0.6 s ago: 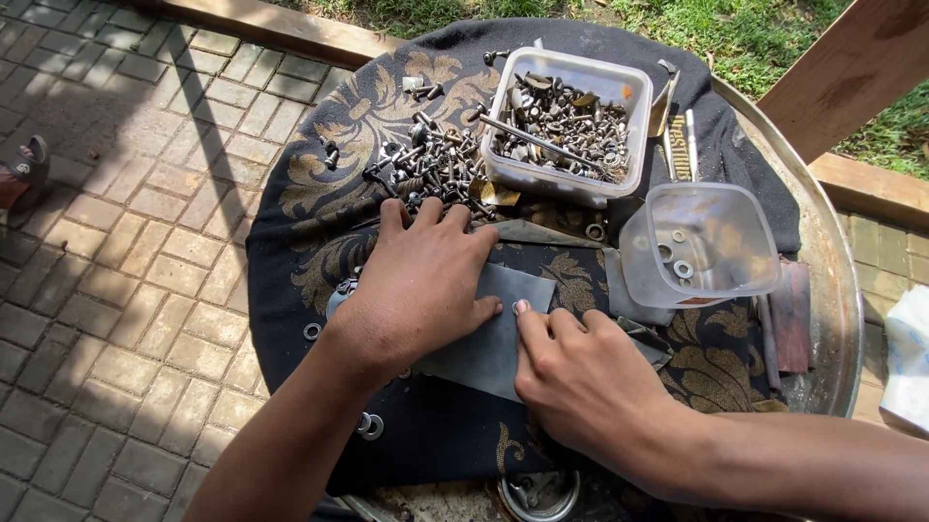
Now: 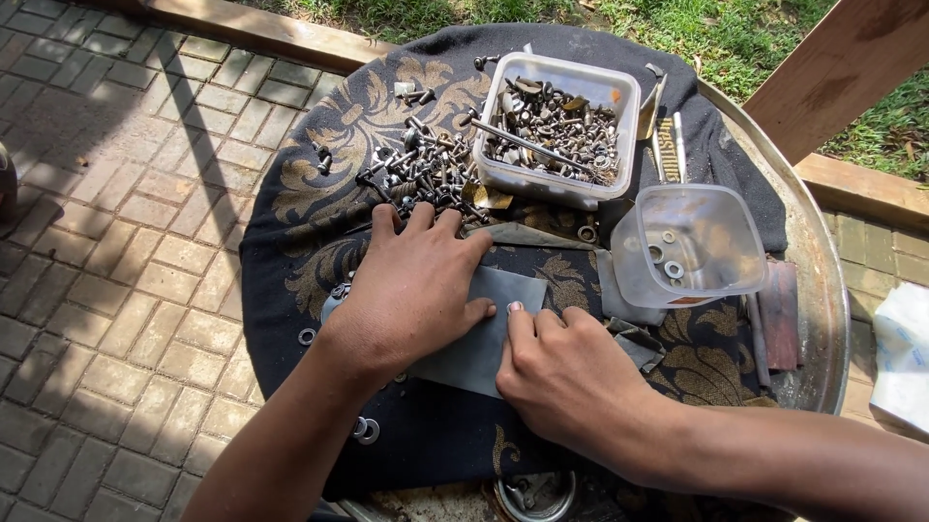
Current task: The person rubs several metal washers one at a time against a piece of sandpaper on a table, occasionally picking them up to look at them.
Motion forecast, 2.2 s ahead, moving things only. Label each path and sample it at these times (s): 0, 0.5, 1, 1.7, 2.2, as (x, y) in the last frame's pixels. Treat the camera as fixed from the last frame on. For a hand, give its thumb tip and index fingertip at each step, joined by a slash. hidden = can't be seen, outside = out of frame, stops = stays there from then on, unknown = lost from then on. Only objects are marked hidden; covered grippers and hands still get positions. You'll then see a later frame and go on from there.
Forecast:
small metal washer: (515, 307) (517, 324) (518, 319) (519, 317) (520, 331)
right hand: (531, 358)/(527, 354) (532, 384)/(527, 363) (533, 384)/(517, 346) (536, 374)/(538, 379) (533, 387)/(515, 338)

